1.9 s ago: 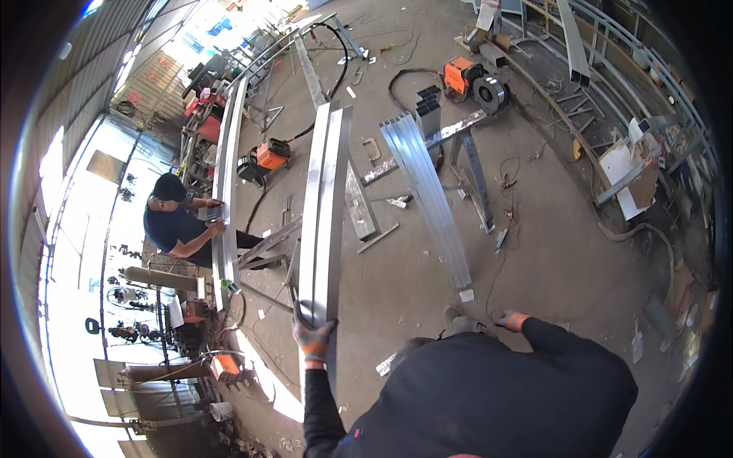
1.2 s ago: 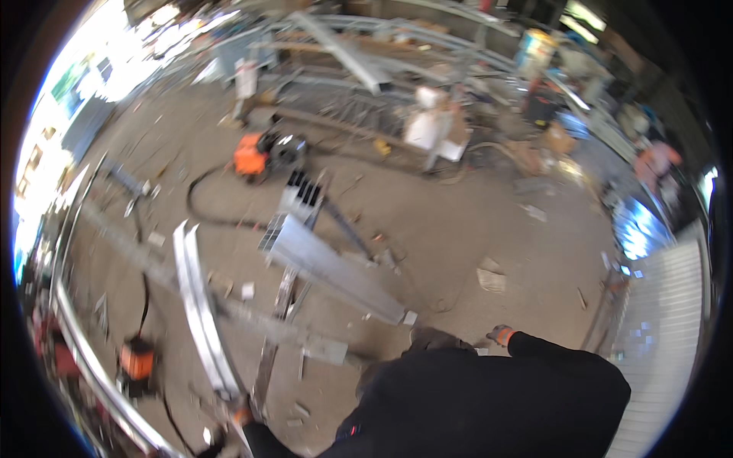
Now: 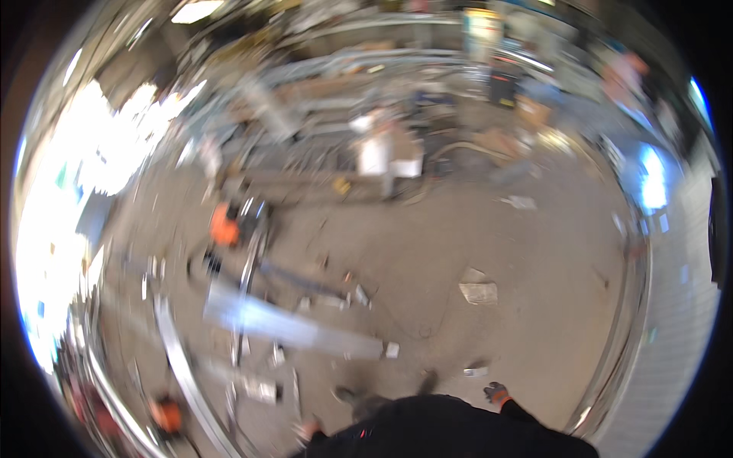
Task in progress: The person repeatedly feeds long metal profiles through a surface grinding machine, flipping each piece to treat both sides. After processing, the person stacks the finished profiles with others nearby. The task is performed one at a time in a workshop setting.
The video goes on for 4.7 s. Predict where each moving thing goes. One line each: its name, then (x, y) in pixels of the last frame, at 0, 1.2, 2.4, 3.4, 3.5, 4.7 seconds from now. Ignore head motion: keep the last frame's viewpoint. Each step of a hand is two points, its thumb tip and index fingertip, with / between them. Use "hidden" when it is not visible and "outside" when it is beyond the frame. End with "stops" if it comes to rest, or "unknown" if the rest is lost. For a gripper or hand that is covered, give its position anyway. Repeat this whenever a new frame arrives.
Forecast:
left hand: (307, 402)/(289, 401) (488, 187)/(478, 180) (575, 138)/(567, 136) (624, 139)/(623, 139) (626, 139)/(625, 139) (669, 176)/(667, 176)
right hand: (483, 388)/(488, 383) (530, 287)/(535, 294) (607, 194)/(609, 204) (646, 173)/(647, 180) (647, 173)/(648, 180) (683, 206)/(682, 205)

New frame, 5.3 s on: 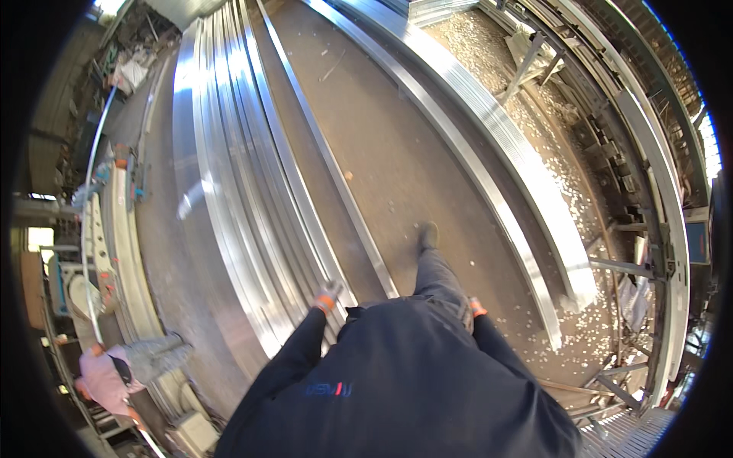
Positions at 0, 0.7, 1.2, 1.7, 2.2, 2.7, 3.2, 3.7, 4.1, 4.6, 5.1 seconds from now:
left hand: (344, 283)/(332, 279) (306, 104)/(304, 111) (278, 21)/(272, 32) (264, 13)/(262, 19) outside outside outside outside outside outside outside
right hand: (468, 288)/(460, 290) (415, 67)/(423, 70) (361, 28)/(363, 31) outside outside outside outside outside outside outside outside

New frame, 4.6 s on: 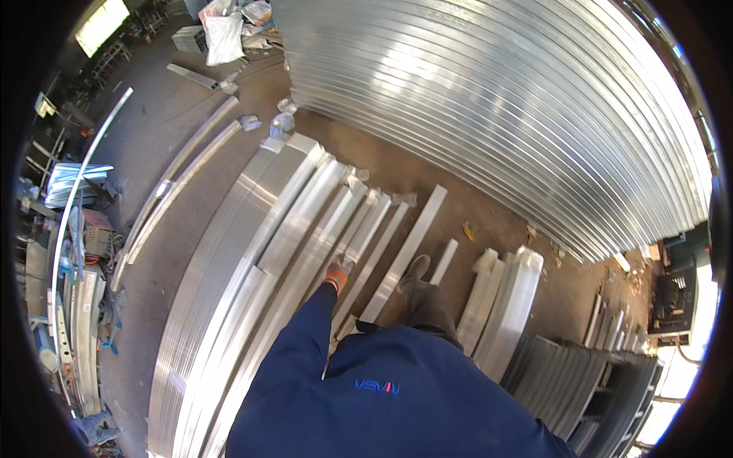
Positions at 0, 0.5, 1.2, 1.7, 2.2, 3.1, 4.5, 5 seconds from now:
left hand: (354, 262)/(343, 254) (378, 206)/(360, 204) (327, 76)/(324, 80) (283, 100)/(281, 107) (247, 86)/(255, 90) (191, 59)/(191, 61) (139, 77)/(141, 78) (131, 86)/(133, 88)
right hand: (447, 365)/(451, 355) (488, 209)/(490, 207) (408, 105)/(407, 106) (295, 67)/(297, 69) (257, 70)/(257, 72) (237, 39)/(241, 41) (156, 65)/(155, 66) (139, 73)/(140, 74)

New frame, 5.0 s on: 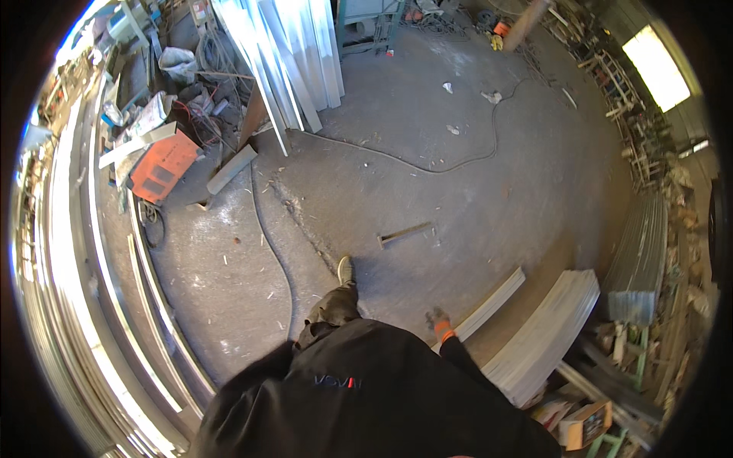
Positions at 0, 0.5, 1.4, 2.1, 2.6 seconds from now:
left hand: (319, 336)/(310, 338) (349, 129)/(344, 129) (303, 44)/(294, 47) outside outside
right hand: (428, 310)/(429, 308) (419, 244)/(422, 243) (424, 85)/(425, 87) (400, 62)/(405, 66) (398, 58)/(403, 62)

